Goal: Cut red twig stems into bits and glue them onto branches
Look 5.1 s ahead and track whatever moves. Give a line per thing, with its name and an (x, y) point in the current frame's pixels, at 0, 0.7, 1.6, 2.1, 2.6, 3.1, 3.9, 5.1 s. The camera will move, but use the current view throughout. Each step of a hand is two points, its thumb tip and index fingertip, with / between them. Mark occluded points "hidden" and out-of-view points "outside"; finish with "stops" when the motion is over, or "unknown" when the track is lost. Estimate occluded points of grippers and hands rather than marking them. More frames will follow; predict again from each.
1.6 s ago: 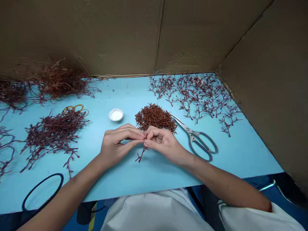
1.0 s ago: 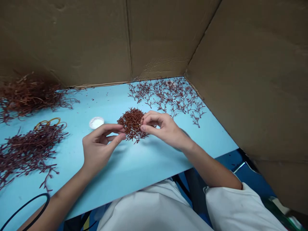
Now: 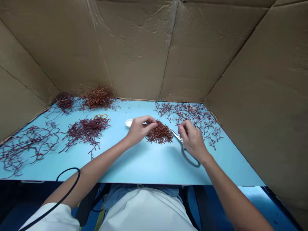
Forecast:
left hand: (158, 124)/(156, 126) (143, 131)/(145, 131) (140, 135)/(143, 137) (139, 126)/(135, 137) (141, 127)/(131, 140) (139, 126)/(132, 142) (140, 127)/(137, 135) (146, 136)/(144, 136)
right hand: (179, 126)/(181, 131) (148, 136)/(144, 139) (150, 130)/(153, 142) (147, 132)/(151, 134) (151, 129)/(157, 141) (152, 127)/(155, 136) (150, 128)/(149, 132) (148, 137)/(148, 140)

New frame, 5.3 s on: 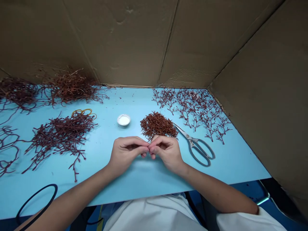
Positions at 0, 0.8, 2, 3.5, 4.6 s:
left hand: (151, 147)/(149, 148) (140, 181)/(136, 140) (92, 179)/(81, 134) (73, 146)/(73, 133) (92, 145)/(96, 145)
right hand: (148, 147)/(149, 150) (146, 183)/(144, 138) (95, 164)/(95, 122) (89, 142)/(93, 142) (98, 136)/(99, 139)

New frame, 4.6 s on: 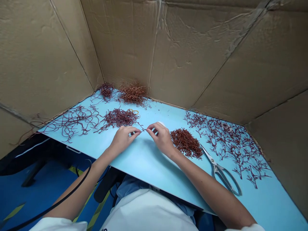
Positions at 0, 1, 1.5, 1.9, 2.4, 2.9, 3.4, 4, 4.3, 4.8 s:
forked red branch: (143, 129) (161, 123) (162, 124) (163, 122) (163, 123) (163, 125) (164, 124) (161, 122) (161, 121) (166, 125)
left hand: (141, 133)/(142, 135) (157, 119)/(158, 120) (159, 122)/(160, 123) (159, 118)/(160, 120) (157, 122)/(160, 124) (158, 126)/(160, 128) (159, 123)/(161, 124) (153, 119)/(156, 121) (154, 119)/(156, 121) (158, 124)/(161, 126)
right hand: (147, 129)/(147, 131) (165, 124)/(165, 127) (164, 127)/(163, 128) (167, 124)/(166, 126) (167, 125)/(166, 126) (168, 127)/(167, 127) (169, 126)/(167, 127) (168, 125)/(166, 125) (169, 124)/(165, 124) (173, 126)/(170, 127)

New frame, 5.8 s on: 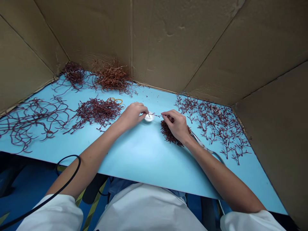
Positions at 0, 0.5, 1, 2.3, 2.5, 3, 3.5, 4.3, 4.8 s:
forked red branch: (154, 114) (154, 114) (155, 116) (156, 119) (154, 114) (148, 116) stops
right hand: (163, 116)/(160, 116) (164, 116)/(161, 117) (165, 117)/(161, 118) (166, 118)/(162, 119) (164, 117)/(161, 116) (154, 120)/(151, 120) (154, 120)/(151, 121) (158, 119)/(155, 120) (157, 120)/(155, 121)

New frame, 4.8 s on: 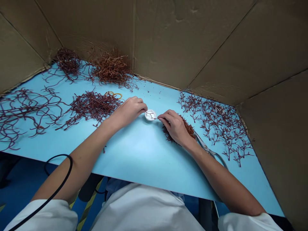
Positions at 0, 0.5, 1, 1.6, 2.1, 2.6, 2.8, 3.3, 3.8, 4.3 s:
forked red branch: (151, 115) (156, 114) (154, 113) (153, 116) (153, 116) (157, 113) (167, 112) (188, 136) (190, 137) (190, 137)
left hand: (145, 110)/(146, 112) (147, 110)/(147, 112) (148, 109)/(148, 112) (147, 111)/(148, 113) (147, 112)/(147, 114) (148, 112)/(150, 113) (156, 114)/(157, 116) (187, 131)/(180, 133) (197, 132)/(188, 130) (188, 131)/(182, 132)
right hand: (159, 118)/(156, 119) (166, 110)/(163, 114) (162, 114)/(158, 116) (158, 117)/(155, 118) (159, 117)/(155, 118) (165, 110)/(161, 113) (181, 108)/(177, 108) (183, 145)/(182, 141) (192, 139)/(189, 139) (198, 135)/(196, 139)

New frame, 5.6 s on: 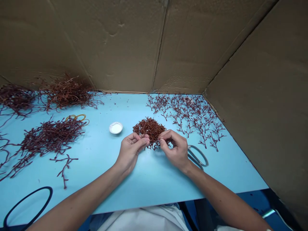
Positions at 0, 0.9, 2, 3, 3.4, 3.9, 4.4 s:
small red twig bit: (159, 139) (161, 140) (155, 142) (153, 142) stops
left hand: (150, 139)/(140, 142) (149, 138)/(147, 139) (154, 141)/(149, 143) stops
right hand: (161, 139)/(162, 143) (163, 139)/(163, 143) (159, 142)/(159, 145) (158, 143)/(157, 147) (158, 144)/(157, 147) (156, 144)/(155, 149) (154, 145)/(154, 147)

